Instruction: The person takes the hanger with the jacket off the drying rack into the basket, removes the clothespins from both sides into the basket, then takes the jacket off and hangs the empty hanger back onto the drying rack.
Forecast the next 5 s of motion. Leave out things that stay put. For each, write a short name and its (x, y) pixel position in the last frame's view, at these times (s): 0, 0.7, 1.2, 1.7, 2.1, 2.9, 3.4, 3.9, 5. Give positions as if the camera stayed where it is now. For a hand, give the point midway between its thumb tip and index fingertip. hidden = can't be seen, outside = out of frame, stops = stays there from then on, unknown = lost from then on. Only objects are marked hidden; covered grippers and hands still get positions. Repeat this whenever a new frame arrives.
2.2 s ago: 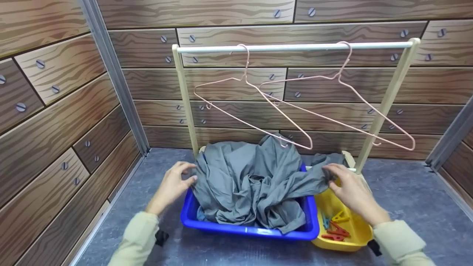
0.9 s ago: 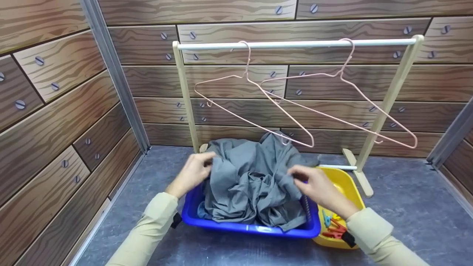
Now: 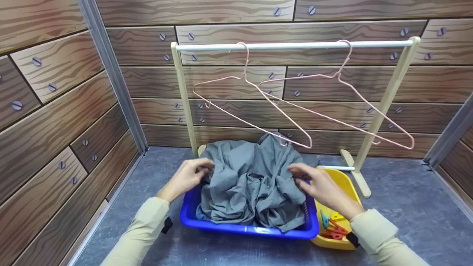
left hand: (220, 170) (214, 161) (217, 160) (211, 156) (208, 153) (221, 161) (227, 192) (224, 197) (232, 202)
right hand: (296, 178) (302, 160) (296, 162) (305, 163) (309, 154) (294, 170) (293, 191) (297, 200) (296, 208)

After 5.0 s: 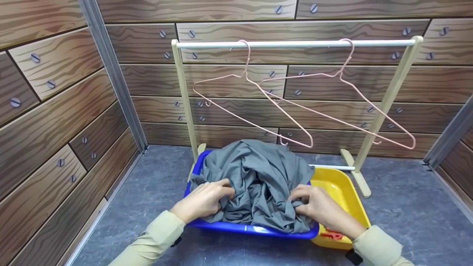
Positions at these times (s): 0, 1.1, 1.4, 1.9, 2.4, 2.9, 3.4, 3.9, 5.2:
left hand: (232, 202) (238, 212) (235, 214) (232, 212) (222, 171) (241, 145) (247, 158) (247, 159) (239, 165)
right hand: (296, 207) (288, 210) (288, 212) (291, 209) (306, 177) (287, 157) (285, 160) (290, 161) (289, 172)

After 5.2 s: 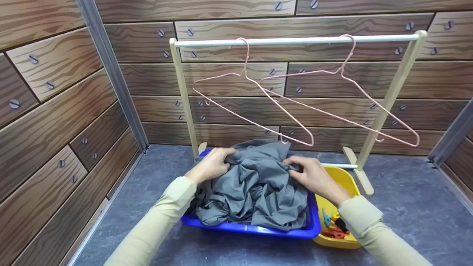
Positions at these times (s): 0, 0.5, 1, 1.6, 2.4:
left hand: (240, 164) (233, 182) (231, 186) (215, 167) (249, 169)
right hand: (290, 171) (293, 187) (291, 188) (294, 179) (279, 175)

